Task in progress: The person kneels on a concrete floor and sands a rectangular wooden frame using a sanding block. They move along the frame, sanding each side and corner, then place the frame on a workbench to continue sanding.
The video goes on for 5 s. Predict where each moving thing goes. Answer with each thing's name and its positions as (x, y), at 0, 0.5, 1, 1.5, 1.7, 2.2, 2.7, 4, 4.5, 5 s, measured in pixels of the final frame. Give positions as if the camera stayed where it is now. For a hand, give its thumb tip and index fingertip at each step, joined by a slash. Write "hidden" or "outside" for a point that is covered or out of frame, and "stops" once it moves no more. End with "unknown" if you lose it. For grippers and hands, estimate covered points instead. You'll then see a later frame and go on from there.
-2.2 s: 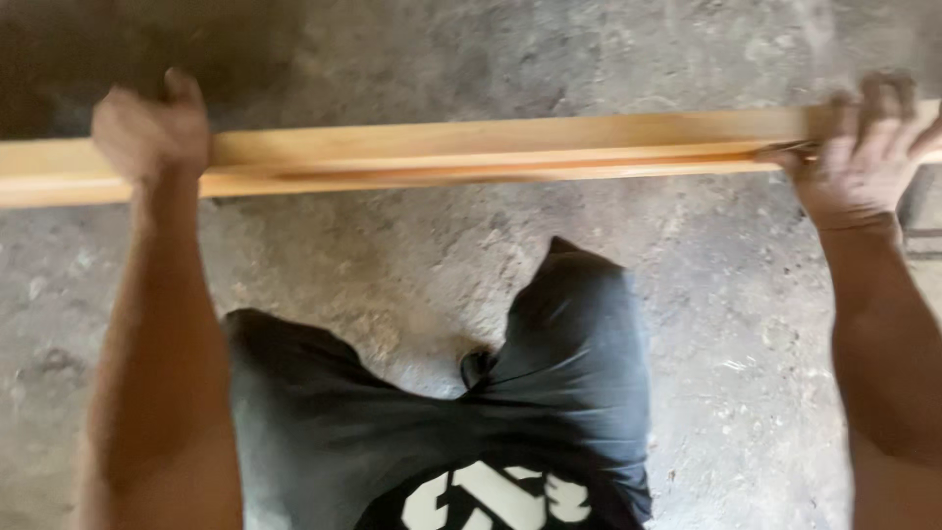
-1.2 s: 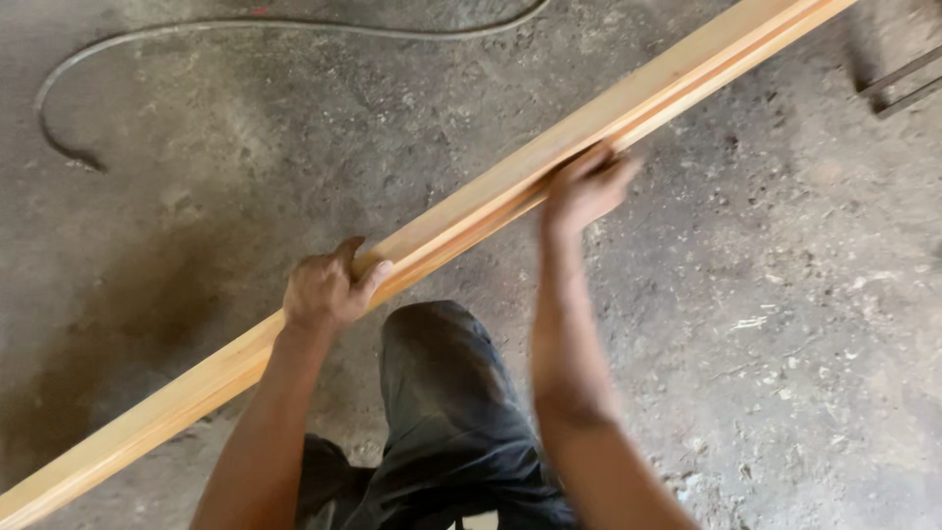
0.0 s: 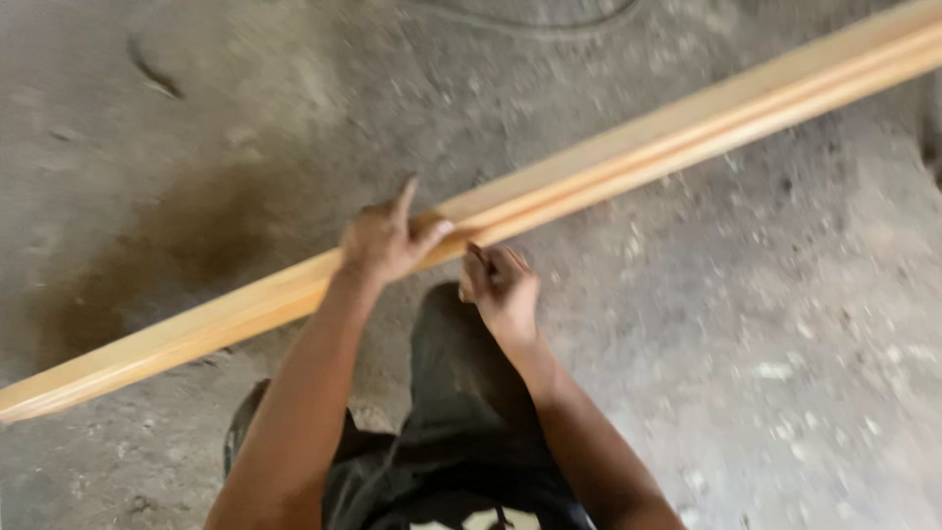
small folded piece of sandpaper: (480, 256) (429, 356) (386, 378) (372, 384) (372, 382) (367, 390) (358, 383) (524, 214) (282, 259) (294, 256)
left hand: (443, 230)/(407, 183) (447, 380)/(420, 347) (391, 394)/(363, 366) (385, 405)/(362, 357) (384, 409)/(370, 360) (364, 403)/(353, 364) (330, 387)/(359, 398) (252, 294)/(238, 283) (237, 265)/(240, 276) (229, 260)/(237, 288)
right hand: (475, 250)/(481, 265) (436, 346)/(430, 331) (392, 366)/(382, 355) (380, 381)/(382, 378) (379, 378)/(382, 376) (376, 371)/(379, 368) (369, 382)/(359, 380) (529, 226)/(515, 212) (302, 294)/(274, 285) (323, 291)/(307, 287)

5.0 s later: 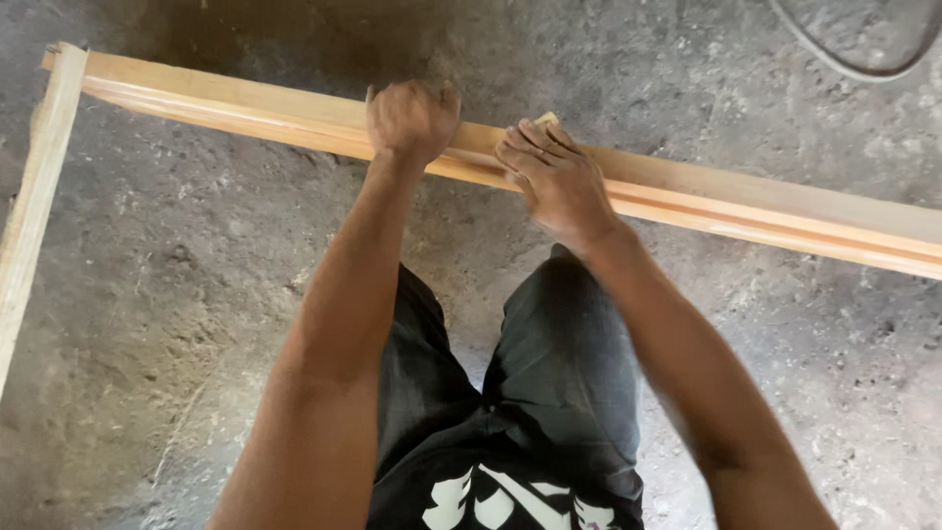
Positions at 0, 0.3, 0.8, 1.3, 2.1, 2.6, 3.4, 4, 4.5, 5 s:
small folded piece of sandpaper: (539, 132) (799, 205) (637, 180) (794, 212) (793, 194) (760, 181) hidden hidden hidden hidden
left hand: (448, 88)/(427, 122) (445, 89)/(426, 113) (442, 86)/(432, 112) (445, 93)/(425, 119) (427, 92)/(413, 109) (591, 95)/(581, 89) (930, 147)/(872, 146) outside/(917, 168) outside outside
right hand: (541, 187)/(529, 174) (748, 207)/(739, 188) (611, 199)/(589, 172) (802, 205)/(797, 179) (787, 219)/(770, 201) (761, 222)/(749, 201) outside outside outside outside

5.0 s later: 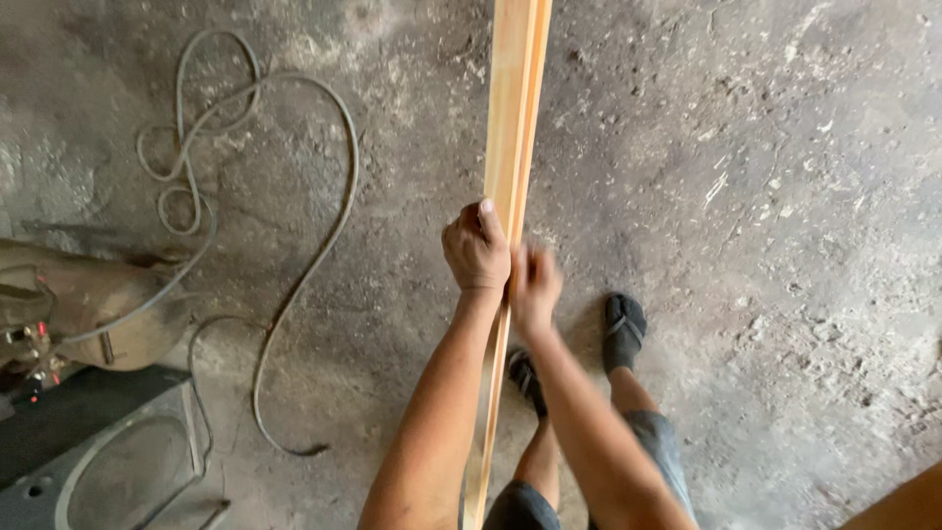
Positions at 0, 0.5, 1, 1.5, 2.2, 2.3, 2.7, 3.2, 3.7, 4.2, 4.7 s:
right hand: (522, 231)/(527, 236) (522, 210)/(530, 220) (527, 186)/(535, 199) (525, 279)/(532, 285) (535, 141)/(543, 151) (525, 175)/(532, 185) (525, 160)/(537, 178) (519, 178)/(530, 191) (530, 169)/(542, 187) (508, 330)/(511, 333) (520, 214)/(535, 207)

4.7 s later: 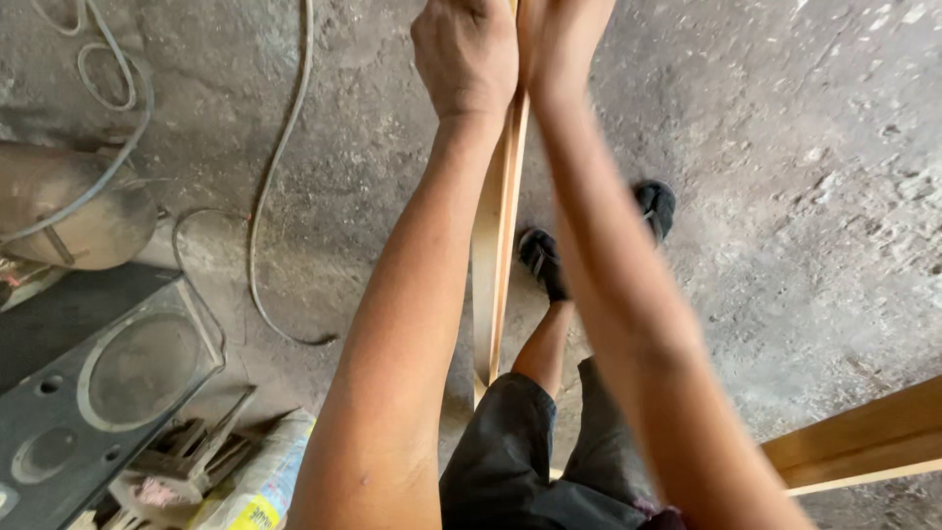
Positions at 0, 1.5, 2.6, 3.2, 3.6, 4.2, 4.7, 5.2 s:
left hand: outside/(482, 8) outside unknown
right hand: outside (522, 291)/(520, 290) unknown

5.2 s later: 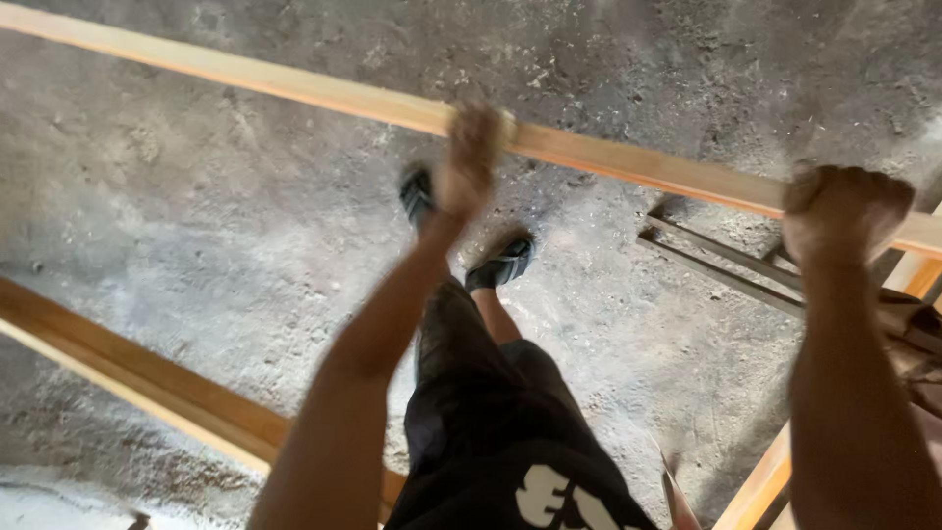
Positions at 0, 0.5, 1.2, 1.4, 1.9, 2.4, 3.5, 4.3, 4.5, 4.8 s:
small folded piece of sandpaper: (486, 130) (417, 120) (474, 120) (283, 87) (518, 142) (659, 160) (589, 155) (410, 114) (680, 173) (353, 110)
left hand: (462, 144)/(480, 100) (416, 138)/(437, 111) (479, 149)/(501, 124) (305, 97)/(298, 72) (520, 196)/(542, 150) (641, 193)/(681, 173) (563, 179)/(588, 161) (440, 135)/(430, 104) (661, 206)/(685, 175) (388, 126)/(382, 96)
right hand: (812, 167)/(823, 212) (823, 187)/(824, 216) (796, 156)/(809, 188) (794, 137)/(811, 167) (795, 140)/(811, 168) (800, 156)/(805, 187) (809, 156)/(809, 186) (805, 155)/(813, 175) (803, 154)/(811, 174) (807, 152)/(810, 165)

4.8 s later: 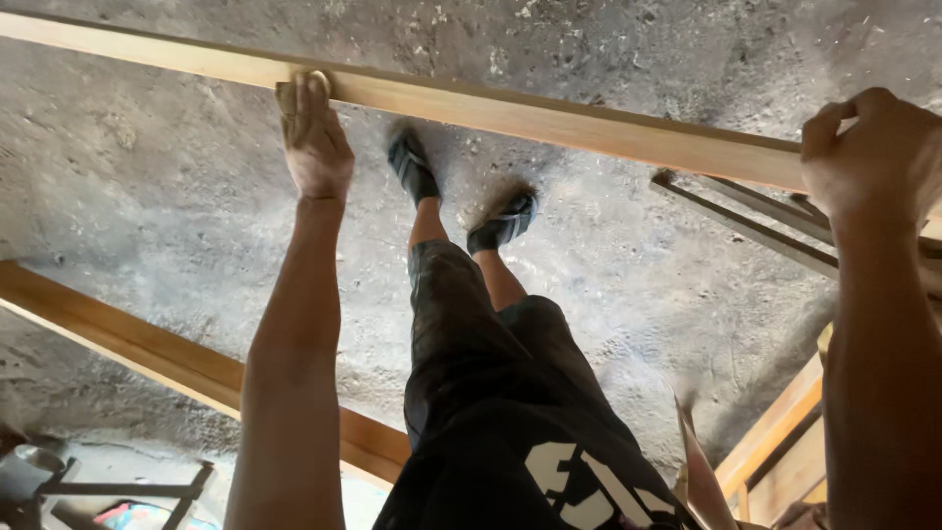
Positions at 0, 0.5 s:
small folded piece of sandpaper: (299, 100) (542, 133)
left hand: (343, 112)/(330, 78) (546, 156)/(564, 121)
right hand: (844, 111)/(847, 124) (887, 112)/(855, 141)

